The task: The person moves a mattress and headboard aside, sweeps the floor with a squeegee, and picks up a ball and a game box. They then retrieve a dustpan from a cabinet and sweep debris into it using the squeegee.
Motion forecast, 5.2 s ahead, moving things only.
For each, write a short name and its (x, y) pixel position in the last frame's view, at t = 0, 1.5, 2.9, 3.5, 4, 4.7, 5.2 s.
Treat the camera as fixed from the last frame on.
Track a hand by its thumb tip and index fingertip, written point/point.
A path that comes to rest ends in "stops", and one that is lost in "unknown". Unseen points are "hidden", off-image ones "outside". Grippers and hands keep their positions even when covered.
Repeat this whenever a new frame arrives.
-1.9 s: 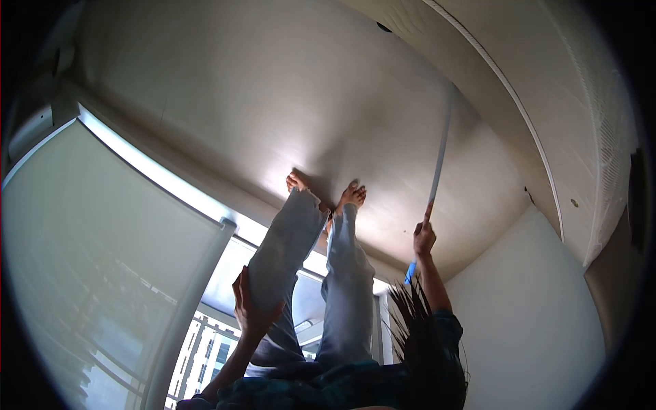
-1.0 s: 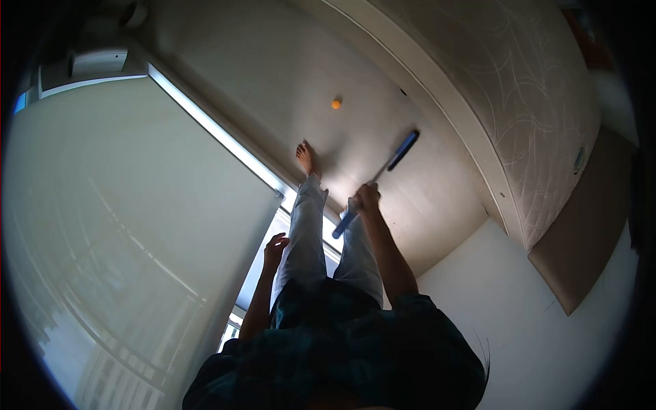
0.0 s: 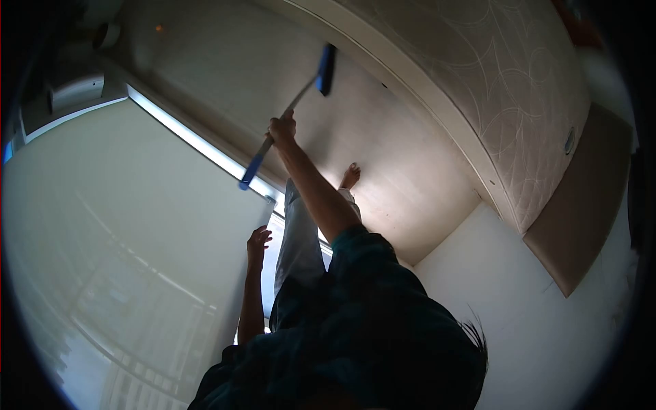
blue broom with gray handle: (293, 105) (403, 179) (288, 35) (204, 64) (364, 140) (313, 127) (224, 56)
left hand: (267, 232)/(265, 227) (265, 248)/(263, 241) (232, 151)/(209, 142) (236, 182)/(226, 177) (206, 208)/(213, 205) (198, 211)/(204, 209) (193, 216)/(200, 214)
right hand: (273, 122)/(290, 111) (380, 186)/(386, 184) (283, 41)/(291, 28) (197, 92)/(207, 73) (366, 145)/(373, 157) (317, 148)/(307, 155) (207, 61)/(217, 57)

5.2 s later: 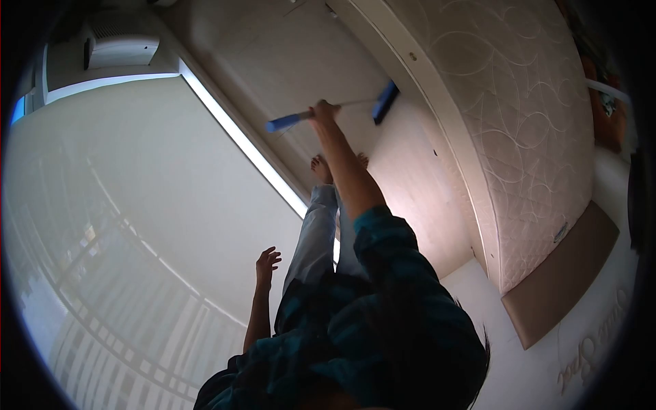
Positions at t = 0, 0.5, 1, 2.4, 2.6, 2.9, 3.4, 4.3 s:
blue broom with gray handle: (338, 106) (414, 237) (393, 184) (374, 174) (361, 206) (387, 239) (433, 276) (458, 255)
left hand: (274, 252)/(274, 248) (279, 250)/(280, 246) (272, 244)/(272, 239) (287, 115)/(286, 117) (295, 80)/(314, 84) (321, 67)/(326, 77) (249, 34)/(255, 13) (282, 169)/(276, 159)
right hand: (320, 103)/(329, 101) (414, 265)/(416, 251) (396, 228)/(405, 204) (393, 261)/(388, 257) (400, 296)/(400, 291) (407, 317)/(411, 312) (428, 286)/(427, 288) (454, 267)/(453, 264)

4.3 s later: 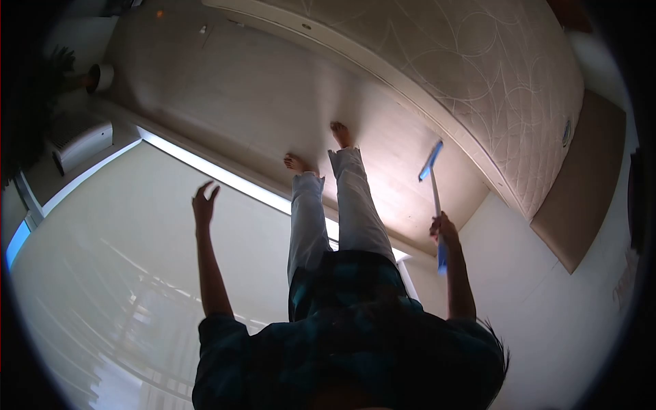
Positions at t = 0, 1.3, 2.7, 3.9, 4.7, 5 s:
blue broom with gray handle: (437, 200) (380, 198) (207, 71) (162, 108) (168, 133) (133, 110)
left hand: (217, 188)/(211, 182) (409, 242)/(409, 238) (332, 196)/(339, 192) (186, 178)/(198, 174) (160, 186)/(172, 183) (154, 199)/(166, 197)
right hand: (435, 214)/(435, 211) (390, 197)/(386, 193) (218, 68)/(213, 69) (162, 98)/(165, 99) (167, 130)/(171, 130) (133, 108)/(136, 106)

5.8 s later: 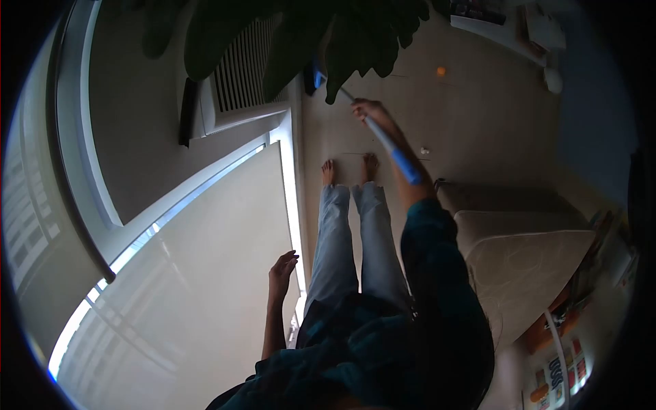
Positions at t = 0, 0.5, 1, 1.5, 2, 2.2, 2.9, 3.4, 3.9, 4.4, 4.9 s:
blue broom with gray handle: (355, 101) (368, 85) (355, 148) (370, 305) (404, 214) (375, 275) (450, 226) (549, 233) (602, 213) (610, 226) (609, 237)
left hand: (295, 261)/(294, 254) (260, 245)/(260, 240) (255, 244)/(256, 237) (276, 255)/(278, 251) (282, 223)/(280, 215) (280, 210)/(277, 202) (347, 189)/(343, 182) (621, 201)/(624, 188) unknown
right hand: (347, 110)/(350, 111) (361, 85)/(360, 87) (346, 164)/(352, 152) (363, 317)/(362, 310) (386, 223)/(390, 216) (365, 280)/(366, 275) (425, 251)/(439, 239) (545, 238)/(547, 230) (602, 217)/(600, 212) (609, 227)/(610, 227) (609, 236)/(608, 239)

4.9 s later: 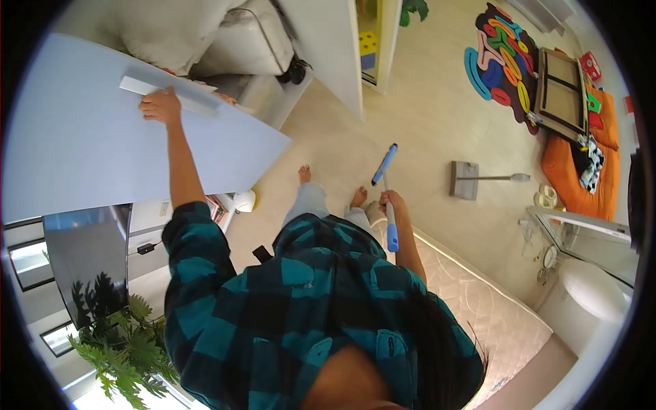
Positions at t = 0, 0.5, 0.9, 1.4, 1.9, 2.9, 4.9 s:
blue broom with gray handle: (386, 190) (395, 203) (408, 197) (439, 203) (391, 200) (269, 241) (268, 347)
gray long-handled dustpan: (467, 179) (467, 179) (467, 179) (467, 179) (467, 179) (338, 251) (251, 316)
light blue cabinet door: (138, 133) (188, 237) stops
yellow and white cabinet door: (330, 51) (330, 51) (322, 4) outside outside hidden hidden
left hand: (170, 88)/(147, 102) (254, 21)/(195, 42) outside (496, 119)/(508, 93) (520, 208)/(516, 204) (329, 303)/(334, 293) (260, 368)/(262, 370)
right hand: (384, 191)/(387, 195) (392, 203)/(395, 206) (403, 196)/(407, 202) (436, 202)/(434, 203) (385, 190)/(384, 197) (272, 238)/(273, 239) (239, 297)/(236, 299)

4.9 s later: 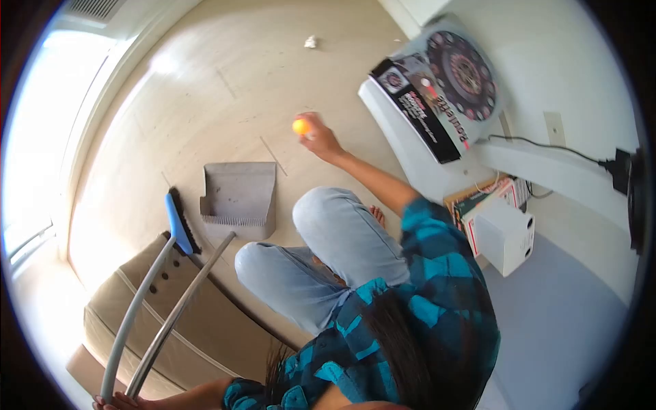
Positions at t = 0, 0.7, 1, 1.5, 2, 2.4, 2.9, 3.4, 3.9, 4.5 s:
blue broom with gray handle: (138, 297) (135, 328) (131, 322) (134, 319) (136, 312) (134, 312) (133, 311) (121, 312) (137, 317) outside
gray long-handled dustpan: (238, 202) (234, 188) (234, 189) (235, 189) (235, 192) (236, 191) (235, 190) (238, 196) (238, 199) (234, 217)
small orange ball: (300, 126) hidden hidden hidden hidden hidden (459, 179) (474, 157) (477, 199) (477, 199)
roulette game box: (441, 87) (442, 89) (440, 104) (445, 90) (456, 93) (453, 100) stops
left hand: (109, 403)/(101, 394) (106, 404)/(95, 390) (106, 404)/(94, 391) (103, 405)/(92, 391) (104, 399)/(91, 388) (100, 400)/(91, 388) (104, 391)/(92, 386) (98, 391)/(92, 385) outside outside
right hand: (311, 136)/(309, 123) (442, 159)/(440, 173) (434, 169)/(421, 181) (395, 124)/(403, 114) (419, 67)/(416, 56) (469, 139)/(467, 142) (475, 161)/(462, 166) (459, 151)/(458, 146) (148, 339)/(155, 339) (541, 47)/(522, 42)

